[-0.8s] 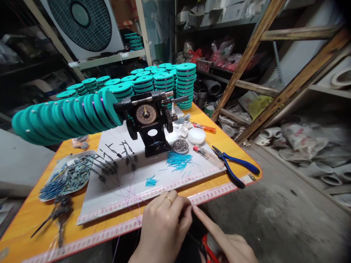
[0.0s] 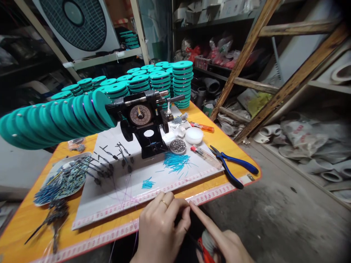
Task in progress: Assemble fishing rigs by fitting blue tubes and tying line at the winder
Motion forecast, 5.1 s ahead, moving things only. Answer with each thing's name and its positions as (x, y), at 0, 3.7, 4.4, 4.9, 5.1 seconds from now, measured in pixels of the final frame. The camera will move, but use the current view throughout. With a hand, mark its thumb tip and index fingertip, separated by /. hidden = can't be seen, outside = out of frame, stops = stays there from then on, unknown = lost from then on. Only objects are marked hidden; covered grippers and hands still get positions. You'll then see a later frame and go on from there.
red-handled scissors: (204, 250) hidden hidden hidden (225, 140)
thin pink fishing line: (131, 200) (123, 208) (116, 212) (114, 218) (109, 222)
left hand: (183, 205)/(187, 209) (145, 242)/(152, 245) (141, 251)/(146, 256) (132, 261)/outside outside

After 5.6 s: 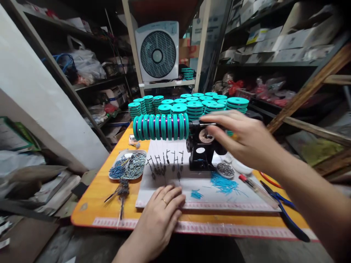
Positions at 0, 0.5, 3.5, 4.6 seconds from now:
left hand: (175, 213)/(186, 200) (154, 228)/(166, 214) unknown
right hand: (211, 128)/(203, 121) (165, 125)/(167, 114) (202, 193)/(200, 191) unknown

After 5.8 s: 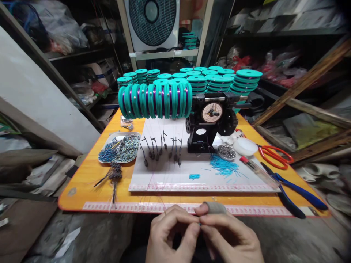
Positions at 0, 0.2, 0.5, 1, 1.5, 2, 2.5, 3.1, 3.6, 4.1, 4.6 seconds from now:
small blue tube: (200, 225) (211, 219) (210, 220) (207, 221) (207, 220) (208, 221) (212, 227) hidden hidden (201, 226) (201, 219)
left hand: (194, 222)/(200, 229) (193, 219)/(199, 226) (196, 221)/(203, 226) (196, 230)/(201, 239) (196, 232)/(200, 241) (194, 233)/(199, 243) (193, 237)/(198, 247) (193, 239)/(200, 247) (196, 236)/(202, 245) (196, 227)/(197, 227) (198, 216)/(194, 222)
right hand: (203, 225)/(201, 218) (207, 219)/(206, 220) (208, 220)/(203, 224) (204, 221)/(201, 224) (201, 222)/(197, 224) (203, 223)/(201, 229) (203, 228)/(202, 233) (201, 235)/(203, 239) (202, 236)/(204, 237) (203, 226)/(199, 223) (203, 222)/(203, 220)

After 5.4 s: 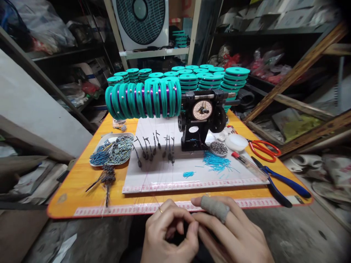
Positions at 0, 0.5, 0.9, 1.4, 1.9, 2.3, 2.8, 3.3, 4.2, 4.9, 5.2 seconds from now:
small blue tube: (195, 216) (196, 216) (197, 217) (193, 217) (194, 221) (200, 225) (202, 226) (203, 227) stops
left hand: (187, 219)/(191, 226) (180, 210)/(180, 212) unknown
right hand: (203, 222)/(195, 216) (195, 215)/(194, 217) (198, 215)/(197, 217) (194, 216)/(196, 217) (196, 219)/(194, 222) (199, 222)/(197, 228) (198, 222)/(200, 234) (198, 225)/(200, 237) (197, 226)/(200, 236) stops

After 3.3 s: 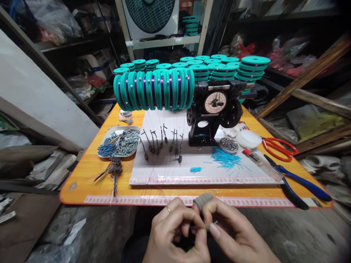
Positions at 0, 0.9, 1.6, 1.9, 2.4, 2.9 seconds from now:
small blue tube: (213, 224) (214, 225) (215, 226) (215, 225) (197, 214) hidden
thin pink fishing line: (164, 194) (163, 195) (163, 195) (163, 195) (159, 188) (159, 183)
left hand: (195, 227)/(200, 232) (195, 227)/(200, 233) (194, 225)/(200, 233) (195, 225)/(201, 233) (192, 215)/(194, 214) (183, 200)/(186, 199)
right hand: (209, 221)/(210, 233) (207, 222)/(209, 231) (208, 222)/(208, 230) (209, 221)/(209, 229) (199, 200)/(189, 198) (204, 148)/(201, 150)

